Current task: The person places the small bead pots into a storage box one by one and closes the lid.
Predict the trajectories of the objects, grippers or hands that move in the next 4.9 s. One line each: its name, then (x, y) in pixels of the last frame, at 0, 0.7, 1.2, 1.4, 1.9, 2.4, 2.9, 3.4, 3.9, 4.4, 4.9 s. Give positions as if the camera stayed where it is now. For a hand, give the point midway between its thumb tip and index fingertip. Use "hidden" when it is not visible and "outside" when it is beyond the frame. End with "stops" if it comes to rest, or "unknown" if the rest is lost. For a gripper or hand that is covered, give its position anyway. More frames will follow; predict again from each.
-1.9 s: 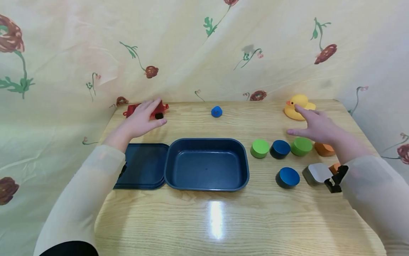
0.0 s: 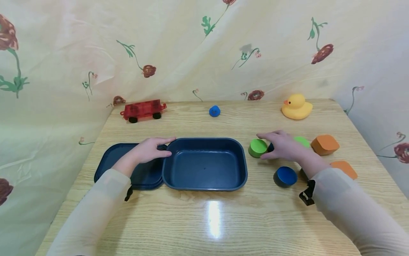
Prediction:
round green bead pot: (258, 148) (258, 148) (261, 140) (256, 137) (241, 131) (228, 131) (210, 137) (195, 148) (188, 157) (186, 159) (182, 158)
right hand: (265, 147) (265, 146) (266, 139) (262, 136) (247, 130) (233, 130) (214, 137) (199, 147) (192, 156) (191, 159) (187, 157)

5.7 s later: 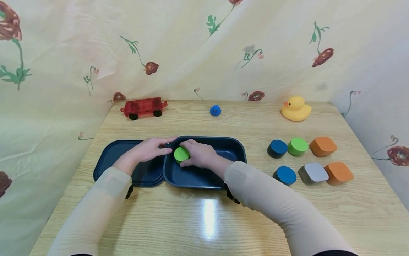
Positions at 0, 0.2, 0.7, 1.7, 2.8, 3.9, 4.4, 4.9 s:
round blue bead pot: (277, 149) (277, 149) (277, 149) (277, 149) (279, 149) (268, 137) (257, 131) (238, 130)
right hand: (186, 155) (186, 153) (202, 146) (254, 137) (280, 145) (270, 137) (259, 131) (239, 129)

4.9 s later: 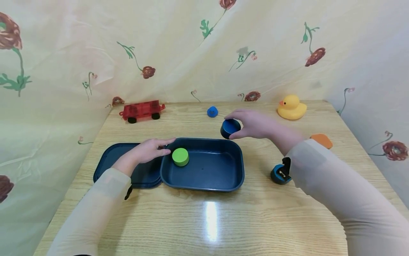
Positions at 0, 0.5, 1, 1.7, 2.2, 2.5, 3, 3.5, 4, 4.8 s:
round blue bead pot: (231, 129) (217, 137) (208, 149) (201, 157) stops
right hand: (234, 129) (219, 138) (210, 149) (204, 157) (203, 158) (202, 158) (218, 147) (253, 137) (282, 137) (293, 143)

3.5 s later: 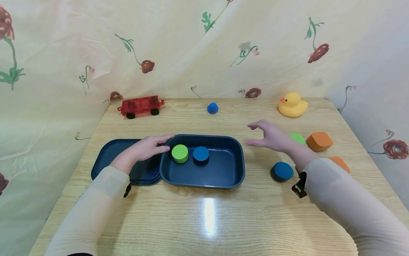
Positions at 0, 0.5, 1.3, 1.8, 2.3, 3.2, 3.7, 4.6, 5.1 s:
round green bead pot: (297, 139) (297, 139) (291, 142) (277, 136) (263, 130) (237, 138) (225, 150) (219, 154) (215, 156)
right hand: (254, 135) (284, 135) (294, 140) (279, 135) (264, 130) (239, 137) (226, 151) (221, 155) (218, 157)

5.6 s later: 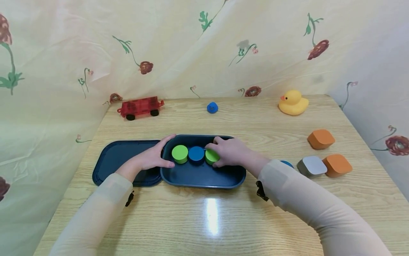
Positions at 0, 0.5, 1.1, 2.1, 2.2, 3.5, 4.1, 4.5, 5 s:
round blue bead pot: (288, 164) (288, 164) (288, 164) (288, 164) (288, 164) (288, 164) (288, 164) (283, 171) (279, 165)
right hand: (215, 157) (213, 156) (212, 156) (245, 136) (248, 134) (287, 155) (289, 169) (289, 170) (284, 165)

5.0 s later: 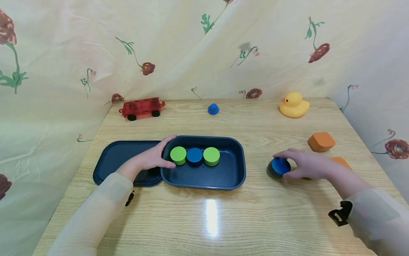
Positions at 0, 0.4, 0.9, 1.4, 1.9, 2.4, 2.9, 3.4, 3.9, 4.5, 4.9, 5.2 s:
round blue bead pot: (279, 167) (268, 153) (248, 143) (234, 147) (230, 154) (228, 156) stops
right hand: (284, 167) (274, 154) (254, 143) (239, 147) (235, 153) (233, 157) (233, 158) (233, 157) (241, 153) (272, 152) (293, 159) (303, 165)

